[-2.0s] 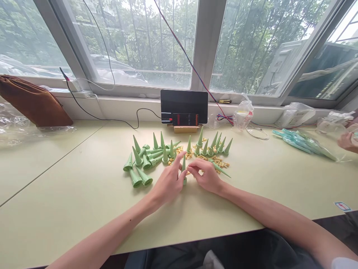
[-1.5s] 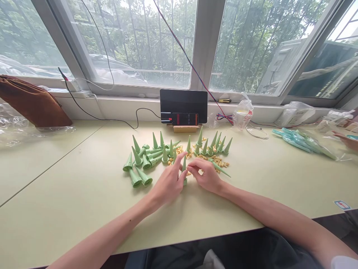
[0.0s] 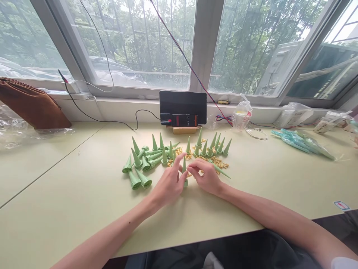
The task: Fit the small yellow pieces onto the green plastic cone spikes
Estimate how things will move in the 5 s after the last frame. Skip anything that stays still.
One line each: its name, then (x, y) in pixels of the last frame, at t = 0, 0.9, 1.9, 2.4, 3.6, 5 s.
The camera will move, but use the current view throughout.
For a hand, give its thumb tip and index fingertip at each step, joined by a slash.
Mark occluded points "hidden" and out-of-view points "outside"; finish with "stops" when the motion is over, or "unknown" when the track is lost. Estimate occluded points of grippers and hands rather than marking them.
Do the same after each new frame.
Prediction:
green plastic cone spike: (185, 170) (182, 166) (178, 164) (178, 164) (179, 164) (181, 160)
small yellow plastic piece: (187, 168) (189, 165) (191, 162) (191, 161) (193, 159) (189, 164)
left hand: (187, 172)/(187, 154) (183, 168)/(184, 151) (181, 162)/(176, 147) (181, 161)/(173, 147) (182, 161)/(174, 146) (185, 164)/(186, 164)
right hand: (190, 168)/(189, 173) (191, 166)/(190, 169) (193, 164)/(191, 166) (193, 163)/(191, 166) (196, 161)/(192, 163) (194, 166)/(190, 165)

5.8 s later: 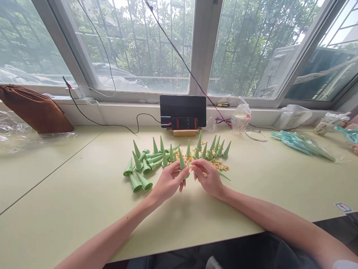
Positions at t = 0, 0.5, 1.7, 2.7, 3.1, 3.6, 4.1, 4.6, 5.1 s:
right hand: (194, 167)/(191, 167) (192, 169)/(192, 173) (190, 171)/(190, 175) (191, 169)/(194, 180) (190, 171)/(191, 174) (191, 169)/(194, 179) (192, 169)/(195, 180) (190, 171)/(194, 179) (192, 170)/(198, 183)

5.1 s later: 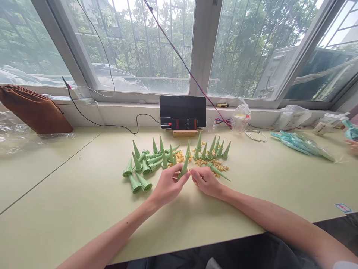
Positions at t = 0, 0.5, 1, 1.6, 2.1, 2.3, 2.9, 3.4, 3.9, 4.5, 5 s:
left hand: (191, 173)/(188, 179) (191, 173)/(188, 180) (192, 175)/(187, 182) (191, 175)/(182, 182) (192, 174)/(189, 179) (192, 174)/(189, 179) (191, 174)/(185, 180) (189, 176)/(179, 182) stops

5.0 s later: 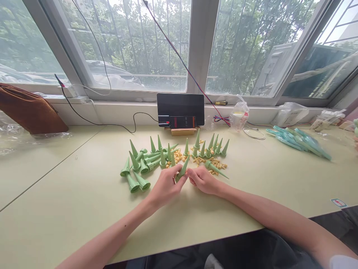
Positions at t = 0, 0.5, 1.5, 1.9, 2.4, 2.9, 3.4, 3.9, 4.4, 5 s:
left hand: (187, 174)/(177, 180) (187, 174)/(179, 181) (187, 174)/(181, 181) (188, 173)/(181, 181) (188, 172)/(184, 178) (188, 171)/(181, 178) (188, 171)/(182, 179) (188, 171)/(182, 179) (186, 174)/(177, 180) (186, 174)/(178, 181)

